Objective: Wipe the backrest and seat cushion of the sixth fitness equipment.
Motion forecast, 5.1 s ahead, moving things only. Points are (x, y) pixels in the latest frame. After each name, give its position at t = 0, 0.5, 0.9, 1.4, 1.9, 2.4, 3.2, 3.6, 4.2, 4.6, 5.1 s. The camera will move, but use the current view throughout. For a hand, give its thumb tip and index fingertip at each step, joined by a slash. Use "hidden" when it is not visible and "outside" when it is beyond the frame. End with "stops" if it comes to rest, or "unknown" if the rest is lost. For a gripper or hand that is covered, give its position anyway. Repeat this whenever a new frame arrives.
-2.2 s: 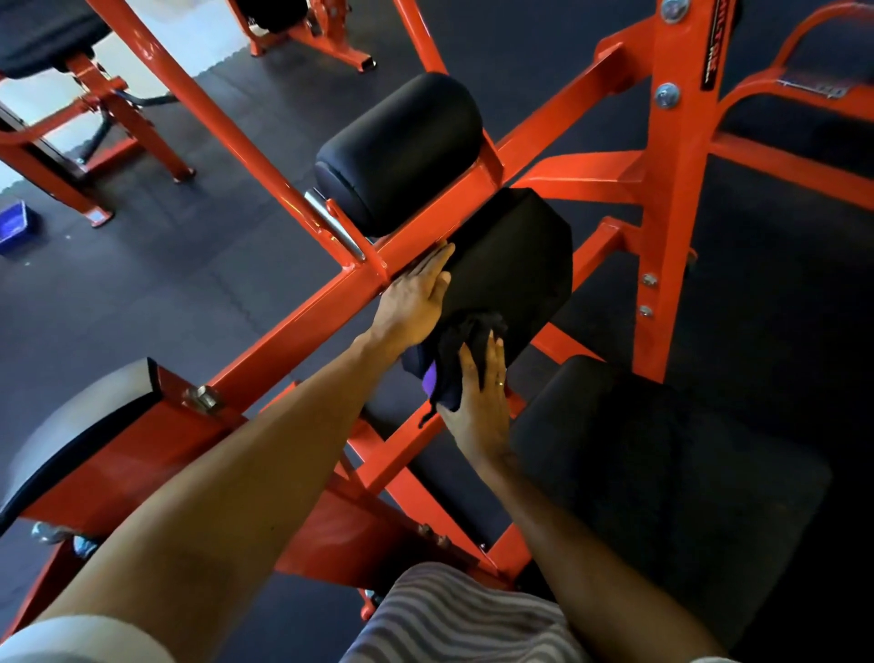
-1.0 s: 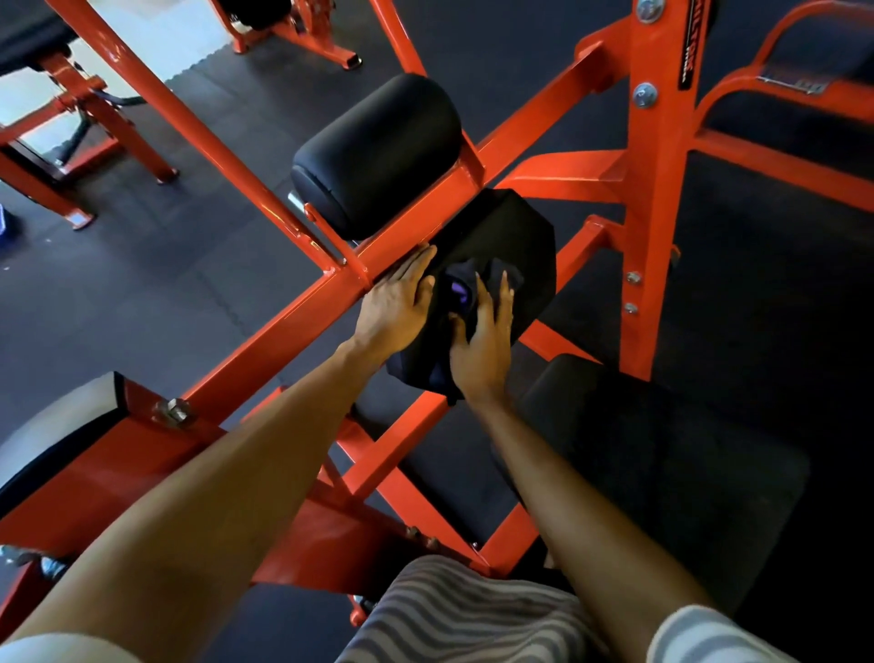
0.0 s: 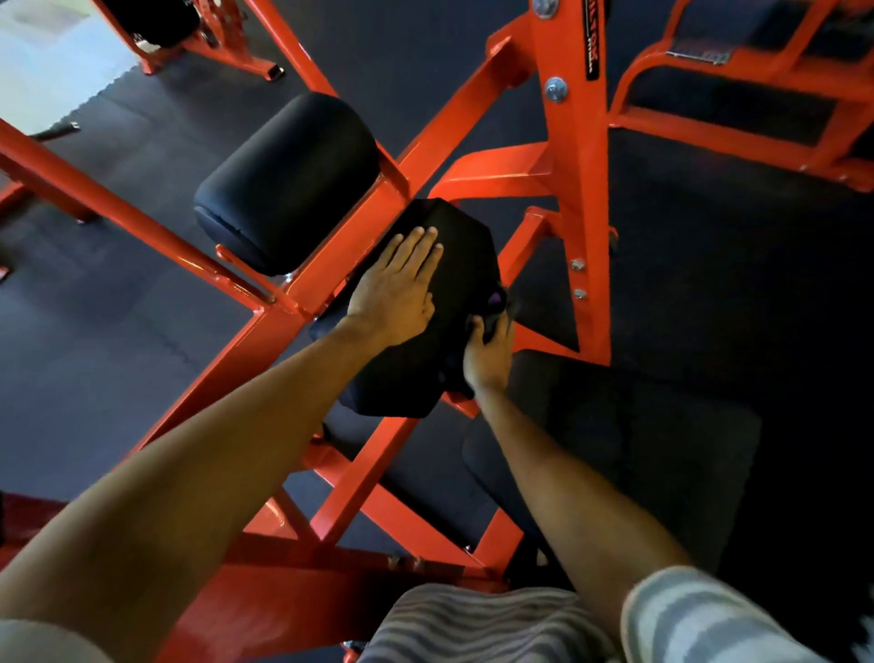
dark grey and purple cloth: (478, 335) (500, 277) (491, 248) (505, 302) (482, 320) (482, 334) (452, 351) (440, 393) (428, 405) (449, 393) (489, 422)
left hand: (425, 295)/(431, 241) (433, 287)/(436, 234) (434, 284)/(436, 232) (435, 284)/(435, 232) (434, 285)/(436, 231) (434, 286)/(438, 232) (426, 343)/(431, 304) (419, 359)/(431, 323) (427, 360)/(439, 323) (429, 355)/(439, 322) (460, 454)/(464, 425)
right hand: (474, 321)/(496, 305) (492, 277)/(504, 268) (483, 223)/(490, 218) (489, 226)/(487, 254) (474, 298)/(499, 294) (494, 287)/(495, 298) (445, 333)/(478, 330) (450, 354)/(467, 345) (450, 365)/(464, 354) (460, 343)/(481, 327) (481, 445)/(493, 403)

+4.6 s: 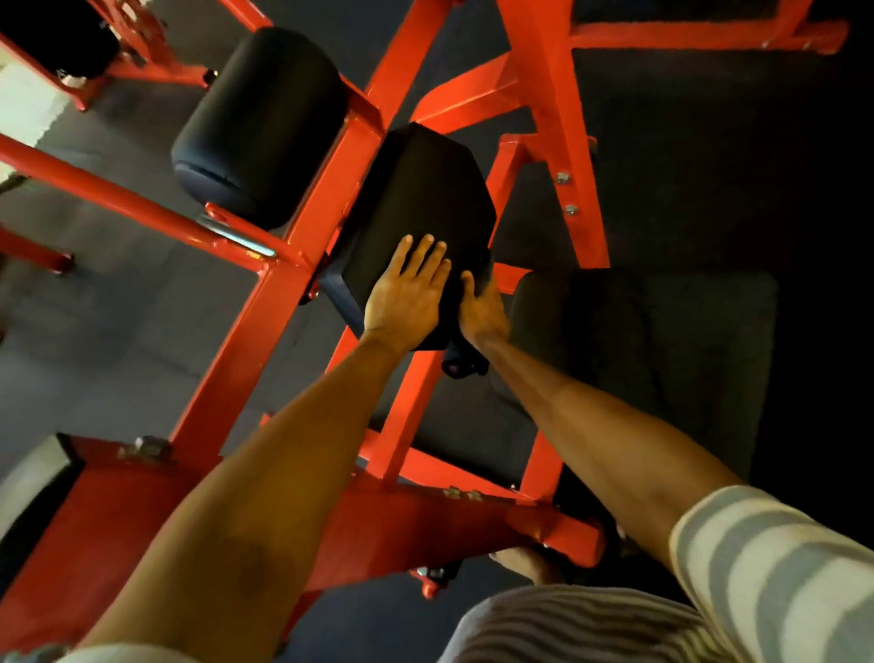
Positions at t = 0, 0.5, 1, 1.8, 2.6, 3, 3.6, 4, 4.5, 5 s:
dark grey and purple cloth: (467, 328) (512, 349) (501, 345) (537, 307) (553, 303) (567, 328) (569, 314) (569, 291) (553, 286) (601, 281)
left hand: (440, 290)/(441, 257) (493, 383)/(489, 357) (501, 390)/(478, 369) (508, 358)/(490, 354) (509, 358)/(492, 354) (509, 358)/(492, 354) (526, 347)/(517, 319) (542, 309)/(520, 290) stops
right hand: (466, 275)/(481, 257) (510, 371)/(511, 330) (504, 362)/(492, 340) (549, 321)/(535, 301) (557, 319)/(541, 295) (583, 352)/(564, 330) (581, 330)/(563, 305) (575, 307)/(565, 272) (539, 281)/(540, 269) (583, 282)/(589, 267)

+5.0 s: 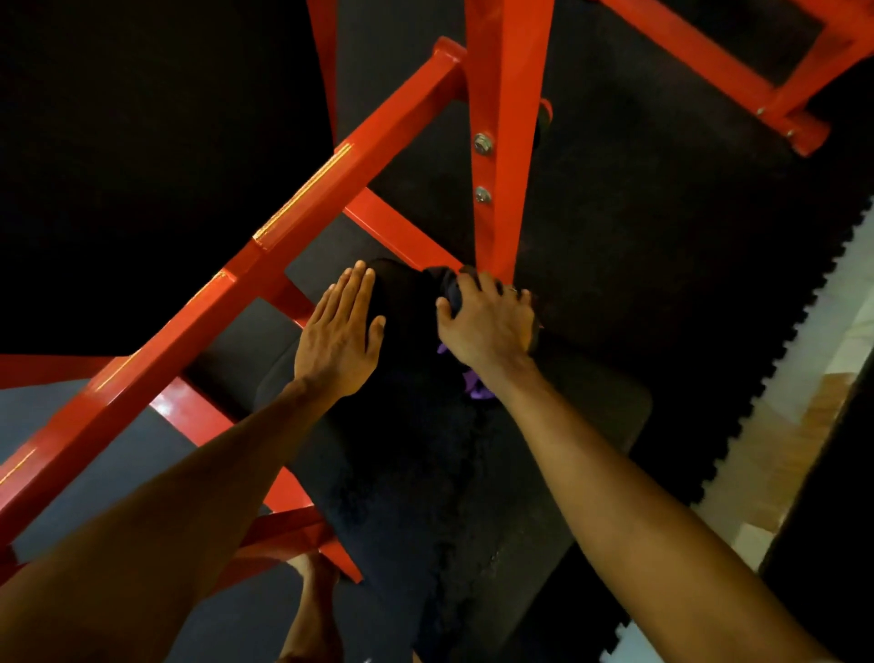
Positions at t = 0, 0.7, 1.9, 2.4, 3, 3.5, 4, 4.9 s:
dark grey and purple cloth: (467, 312) (469, 326) (414, 391) (419, 414) (398, 435) (343, 469) (392, 404) (412, 435)
left hand: (377, 315)/(361, 272) (376, 311)/(363, 270) (304, 404)/(303, 362) (294, 423)/(298, 377) (295, 426)/(301, 380) (292, 430)/(299, 381) (299, 428)/(299, 380) (348, 432)/(341, 381)
right hand: (442, 304)/(463, 285) (441, 352)/(457, 310) (373, 429)/(404, 381) (382, 450)/(425, 398) (347, 483)/(415, 414) (322, 543)/(346, 461) (370, 438)/(386, 388) (392, 472)/(402, 421)

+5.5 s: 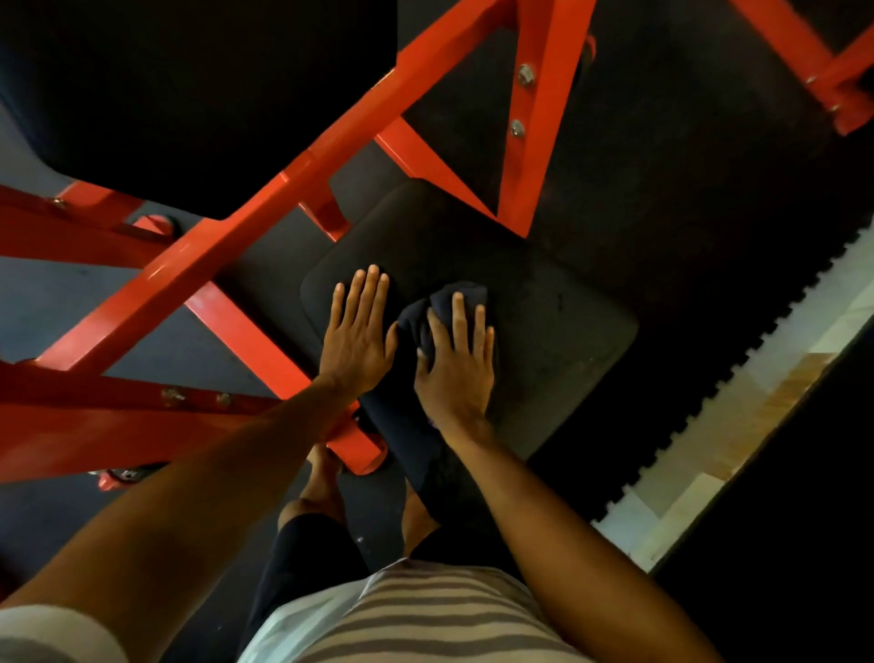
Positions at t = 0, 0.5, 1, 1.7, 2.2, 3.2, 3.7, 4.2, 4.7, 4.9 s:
dark grey and purple cloth: (442, 320) (485, 321) (534, 312) (561, 276) (576, 275) (623, 336) (595, 363) (618, 356) (588, 367) (538, 364)
left hand: (394, 323)/(378, 280) (428, 308)/(420, 266) (446, 307)/(453, 261) (515, 293)/(523, 255) (517, 296)/(525, 257) (542, 310)/(554, 279) (539, 321)/(551, 287) (538, 321)/(552, 287) (528, 324)/(544, 294) (505, 332)/(524, 303)
right hand: (426, 350)/(436, 309) (459, 354)/(479, 316) (504, 339)/(526, 303) (536, 300)/(548, 268) (554, 275)/(568, 265) (594, 341)/(626, 320) (565, 376)/(593, 352) (595, 353)/(639, 357) (548, 357)/(580, 347) (500, 385)/(517, 356)

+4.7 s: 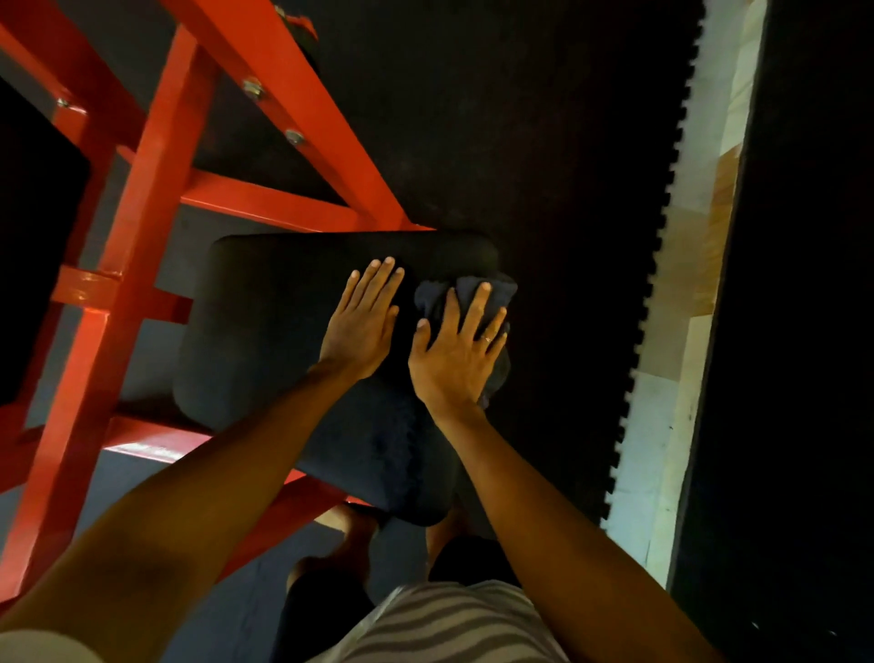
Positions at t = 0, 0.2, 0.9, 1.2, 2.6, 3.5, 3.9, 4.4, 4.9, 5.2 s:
dark grey and purple cloth: (464, 312) (420, 336) (403, 356) (382, 349) (406, 395) (452, 458) (390, 464) (359, 458) (401, 477) (350, 439)
left hand: (390, 307)/(392, 271) (375, 327)/(379, 289) (334, 370)/(331, 330) (335, 375)/(329, 334) (344, 390)/(333, 351) (347, 427)/(341, 388) (342, 430)/(341, 392) (310, 453)/(308, 413) (309, 451)/(309, 415) (302, 448)/(303, 410)
right hand: (421, 327)/(450, 298) (396, 377)/(399, 341) (406, 387)/(405, 351) (363, 384)/(363, 347) (390, 439)/(383, 401) (428, 462)/(465, 438) (364, 500)/(374, 464) (318, 492)/(339, 448) (366, 512)/(392, 468) (328, 479)/(332, 437)

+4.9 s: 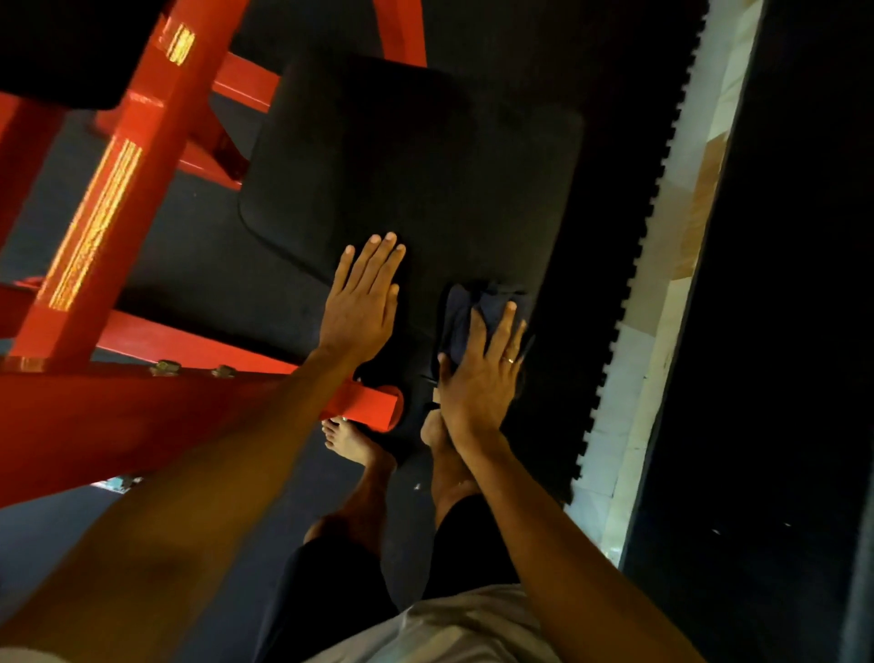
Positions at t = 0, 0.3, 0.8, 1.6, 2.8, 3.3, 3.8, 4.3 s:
dark grey and purple cloth: (478, 321) (430, 278) (518, 295) (530, 285) (510, 386) (476, 357) (468, 328) (473, 326)
left hand: (389, 283)/(393, 245) (381, 280)/(385, 241) (406, 288)/(396, 245) (451, 292)/(442, 254) (461, 382)/(450, 375) (440, 344)/(434, 343) stops
right hand: (436, 357)/(471, 310) (400, 321)/(414, 272) (496, 298)/(532, 271) (529, 264)/(556, 259) (493, 365)/(500, 343) (454, 376)/(471, 347) (473, 324)/(481, 309) (466, 333)/(477, 313)

